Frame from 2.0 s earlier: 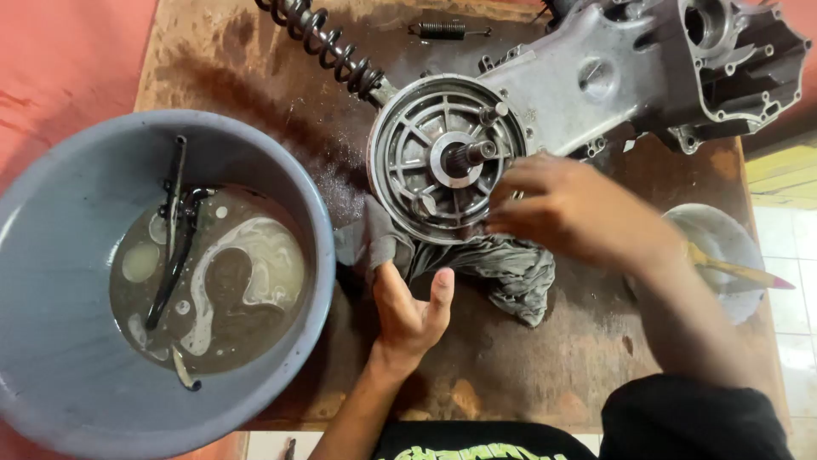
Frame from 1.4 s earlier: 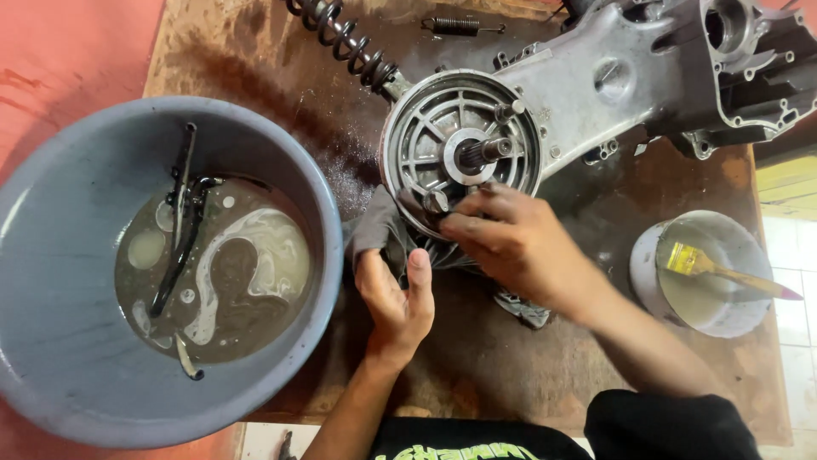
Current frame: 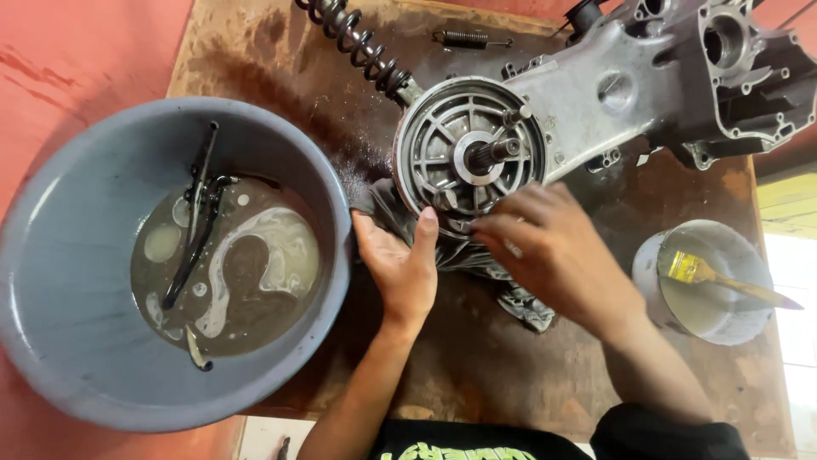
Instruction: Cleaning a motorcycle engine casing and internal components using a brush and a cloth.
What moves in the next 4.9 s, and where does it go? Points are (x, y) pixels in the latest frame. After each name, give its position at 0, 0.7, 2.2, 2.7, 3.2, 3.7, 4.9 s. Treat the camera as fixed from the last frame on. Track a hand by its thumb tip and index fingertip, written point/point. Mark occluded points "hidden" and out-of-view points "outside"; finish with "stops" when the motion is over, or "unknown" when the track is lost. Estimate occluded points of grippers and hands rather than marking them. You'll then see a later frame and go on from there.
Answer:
small dark piece of sandpaper: (465, 226) (421, 194) hidden hidden hidden (491, 95) (537, 141)
grey cloth rag: (462, 257) (447, 251) (483, 273) (480, 270) (480, 267) (476, 266) (492, 263)
left hand: (430, 210)/(382, 178) (413, 246)/(397, 210) (443, 224)/(385, 190) (410, 201)/(379, 172) (406, 237)/(377, 182) (419, 238)/(391, 199) (418, 226)/(406, 195)
right hand: (483, 245)/(479, 231) (444, 212)/(472, 196) (430, 127)/(446, 126) (421, 183)/(383, 177) (410, 143)/(414, 135) (498, 86)/(508, 92) (540, 180)/(545, 175)

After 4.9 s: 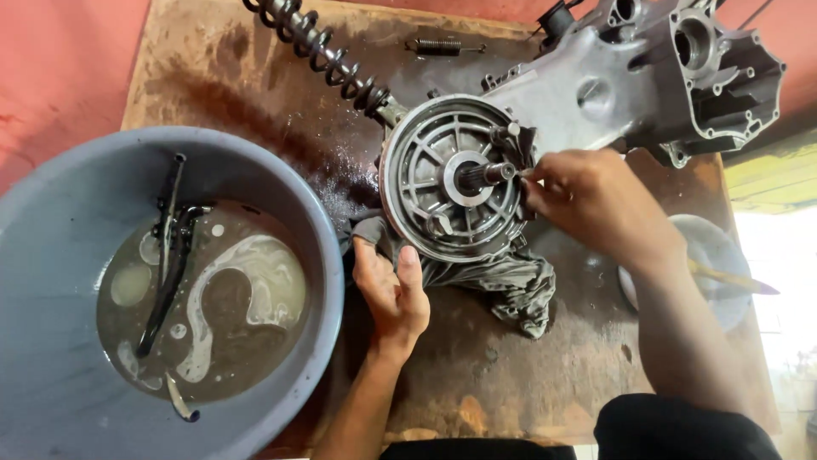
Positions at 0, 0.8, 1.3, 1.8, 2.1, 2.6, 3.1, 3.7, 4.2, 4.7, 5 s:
small dark piece of sandpaper: (521, 151) (520, 173) (509, 223) (493, 244) (505, 238) (513, 214) (501, 142) (499, 140) (498, 139) (499, 249) (505, 142)
grey cloth rag: (488, 277) (506, 265) (499, 265) (504, 260) (505, 266) (522, 274) stops
left hand: (410, 247)/(393, 216) (415, 259)/(386, 210) (419, 265)/(389, 208) (418, 265)/(386, 208) (434, 260)/(390, 211) (479, 251)/(382, 234) (477, 248)/(380, 223) (476, 256)/(396, 213) (478, 253)/(403, 215) (477, 258)/(400, 217) (473, 257)/(402, 217)
right hand: (527, 189)/(532, 184) (523, 199)/(513, 155) (515, 253)/(504, 226) (519, 254)/(502, 227) (526, 227)/(520, 204) (514, 205)/(528, 190) (504, 133)/(508, 125) (513, 132)/(513, 124) (497, 118)/(502, 108) (518, 221)/(535, 218) (513, 125)/(518, 120)

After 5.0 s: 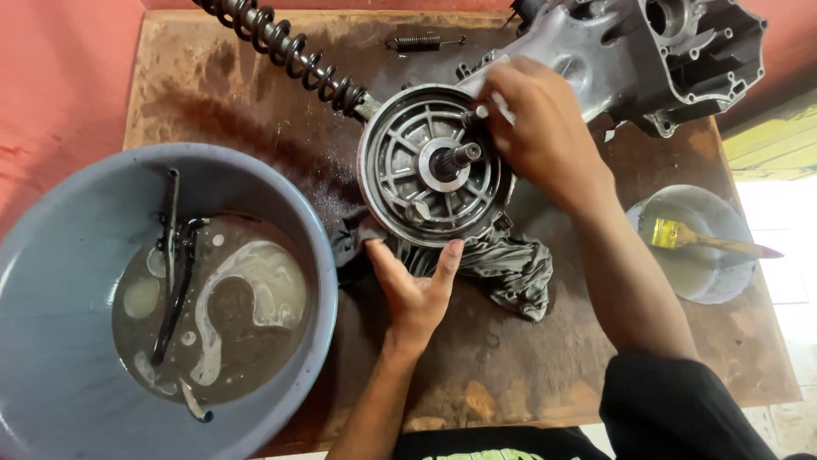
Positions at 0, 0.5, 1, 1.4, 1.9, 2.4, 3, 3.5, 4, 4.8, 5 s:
small dark piece of sandpaper: (477, 125) (450, 245) (431, 233) (479, 233) (495, 223) (497, 283) (497, 246) (496, 211) (479, 223) (487, 137) (478, 129)
left hand: (458, 243)/(385, 209) (433, 248)/(379, 211) (424, 240)/(379, 200) (384, 250)/(374, 203) (390, 251)/(374, 205) (425, 237)/(380, 203) stops
right hand: (485, 107)/(489, 101) (477, 225)/(497, 227) (467, 243)/(449, 221) (501, 227)/(478, 220) (547, 205)/(535, 185) (484, 253)/(475, 231) (482, 291)/(496, 278) (522, 221)/(496, 199) (508, 233)/(476, 222) (533, 143)/(499, 139) (498, 127)/(497, 117)

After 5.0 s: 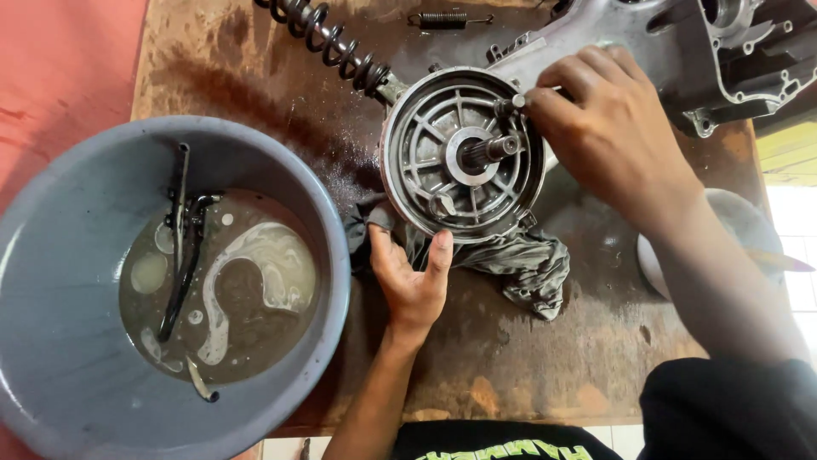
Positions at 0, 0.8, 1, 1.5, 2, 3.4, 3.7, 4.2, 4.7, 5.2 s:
small dark piece of sandpaper: (516, 118) (526, 124) (525, 127) (528, 90) (529, 126) (505, 90) (509, 78) (564, 43) (477, 65) (477, 67)
left hand: (446, 231)/(405, 191) (449, 230)/(406, 191) (449, 230)/(409, 193) (448, 231)/(408, 191) (449, 229)/(409, 194) (450, 234)/(403, 192) (456, 231)/(408, 188) (457, 230)/(410, 187) (460, 227)/(420, 190) (458, 224)/(423, 194)
right hand: (536, 117)/(538, 106) (533, 124)/(544, 121) (528, 114)/(536, 111) (521, 92)/(518, 76) (552, 175)/(533, 146) (514, 91)/(527, 85) (505, 83)/(516, 74) (577, 56)/(570, 36) (490, 94)/(464, 62) (468, 86)/(451, 60)

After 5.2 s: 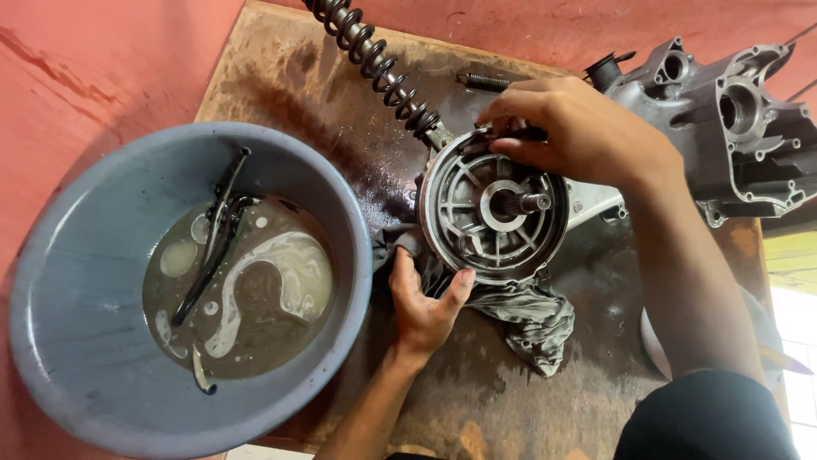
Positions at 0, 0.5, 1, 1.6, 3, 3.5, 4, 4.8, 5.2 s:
small dark piece of sandpaper: (508, 133) hidden hidden (551, 156) (550, 244) (547, 250) (546, 240) (552, 211) (555, 198)
right hand: (498, 147)/(486, 123) (503, 160)/(514, 147) (463, 159)/(473, 148) (531, 144)/(534, 138) (547, 241)/(564, 206) (548, 233)/(554, 206) (557, 211)/(563, 207) (460, 151)/(473, 140) (550, 174)/(566, 164)

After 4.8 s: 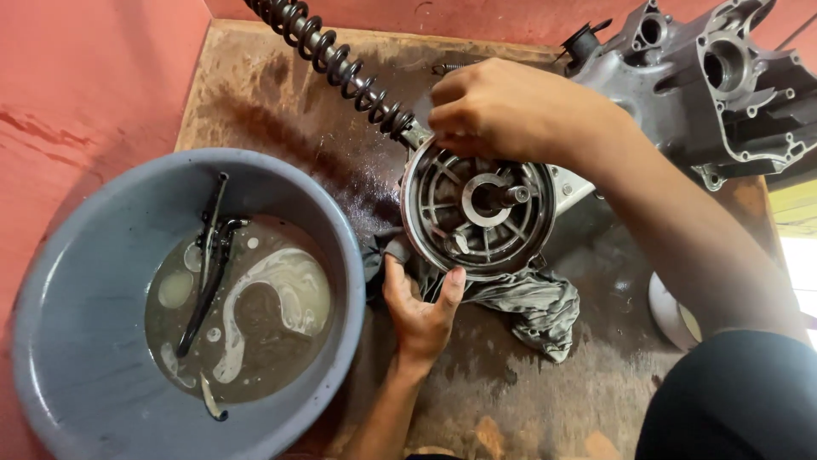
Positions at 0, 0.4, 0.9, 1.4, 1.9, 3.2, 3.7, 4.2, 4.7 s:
small dark piece of sandpaper: (547, 198) (548, 184) (545, 244) (518, 265) (472, 269) (491, 287) (518, 263) (544, 240) (555, 259)
left hand: (459, 267)/(424, 227) (459, 269)/(427, 236) (468, 269)/(431, 235) (466, 266)/(433, 236) (459, 276)/(422, 229) (433, 278)/(421, 227) (430, 277)/(421, 231) (430, 270)/(424, 230) (434, 267)/(425, 228)
right hand: (447, 149)/(459, 137) (541, 161)/(556, 149) (542, 238)/(559, 232) (546, 273)/(529, 255) (486, 286)/(480, 268) (518, 286)/(507, 263) (587, 251)/(583, 233) (557, 251)/(547, 231) (544, 229)/(553, 204)

